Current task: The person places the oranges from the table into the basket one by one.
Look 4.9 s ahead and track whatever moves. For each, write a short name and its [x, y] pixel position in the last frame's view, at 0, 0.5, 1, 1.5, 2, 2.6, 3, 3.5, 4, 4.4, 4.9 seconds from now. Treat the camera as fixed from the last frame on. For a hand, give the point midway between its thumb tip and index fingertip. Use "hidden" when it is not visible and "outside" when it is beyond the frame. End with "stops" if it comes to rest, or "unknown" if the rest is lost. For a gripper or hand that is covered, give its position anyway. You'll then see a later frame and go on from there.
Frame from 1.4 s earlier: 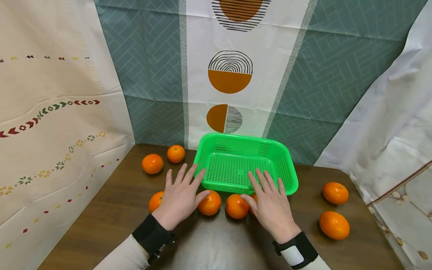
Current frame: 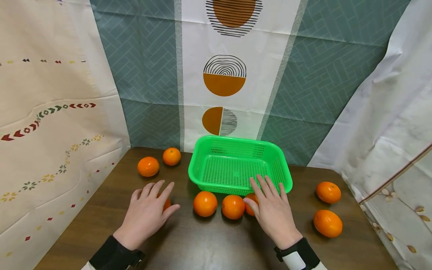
orange: [161, 203] [161, 203] [161, 203] [160, 204] [160, 203] [166, 185] [181, 176] [192, 169] [199, 166] [202, 166] [204, 169]
left hand: [173, 195] [169, 199] [169, 201] [167, 203] [166, 203] [172, 186] [186, 178] [196, 170] [203, 166] [207, 167] [209, 170]
right hand: [246, 191] [260, 187] [265, 189] [265, 192] [264, 192] [260, 192] stops

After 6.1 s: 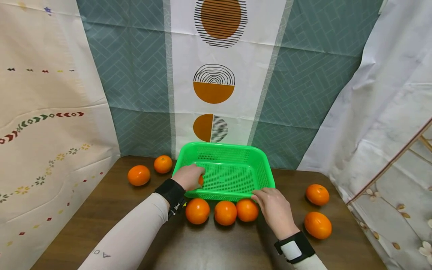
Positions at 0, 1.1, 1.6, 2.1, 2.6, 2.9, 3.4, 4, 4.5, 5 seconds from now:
left hand: [200, 182] [201, 179] [202, 170] [195, 169] [180, 168] [173, 169] [161, 168] [149, 172] [147, 174] [145, 175]

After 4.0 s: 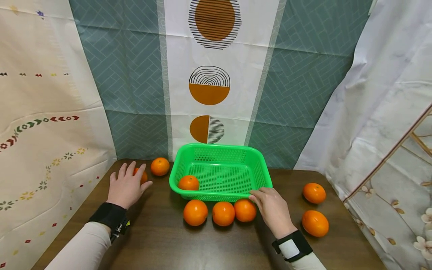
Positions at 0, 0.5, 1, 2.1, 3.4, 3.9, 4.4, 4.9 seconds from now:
orange: [137, 177] [137, 177] [138, 177] [137, 178] [144, 169] [161, 162] [175, 161] [186, 160]
left hand: [146, 175] [143, 177] [142, 178] [141, 179] [148, 170] [164, 164] [178, 163] [188, 164]

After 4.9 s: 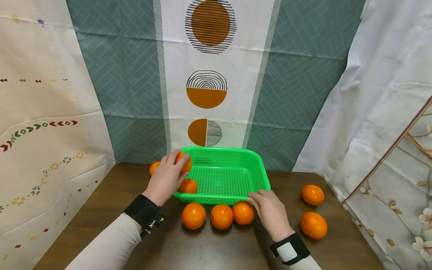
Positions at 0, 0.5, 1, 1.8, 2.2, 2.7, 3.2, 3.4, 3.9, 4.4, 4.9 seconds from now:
orange: [183, 163] [187, 163] [189, 164] [191, 168] [191, 169] [192, 170] [191, 172] [191, 172] hidden hidden hidden
left hand: [186, 166] [191, 165] [193, 165] [196, 167] [197, 168] [197, 170] [197, 171] [197, 171] [198, 171] [200, 170] [202, 168]

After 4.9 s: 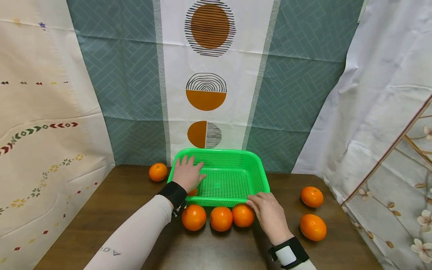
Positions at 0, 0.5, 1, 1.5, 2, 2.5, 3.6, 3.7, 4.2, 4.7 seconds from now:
left hand: [202, 170] [200, 167] [191, 164] [177, 161] [166, 162] [162, 163] [163, 168] stops

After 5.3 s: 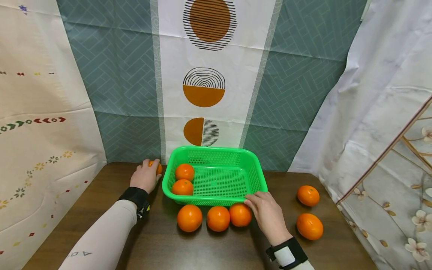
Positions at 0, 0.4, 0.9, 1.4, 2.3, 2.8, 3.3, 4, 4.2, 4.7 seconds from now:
orange: [154, 168] [152, 168] [154, 164] [161, 158] [175, 154] [188, 160] [197, 167] [208, 181] [208, 183] [207, 185]
left hand: [157, 168] [154, 167] [157, 164] [163, 157] [179, 154] [191, 162] [201, 169] [212, 182] stops

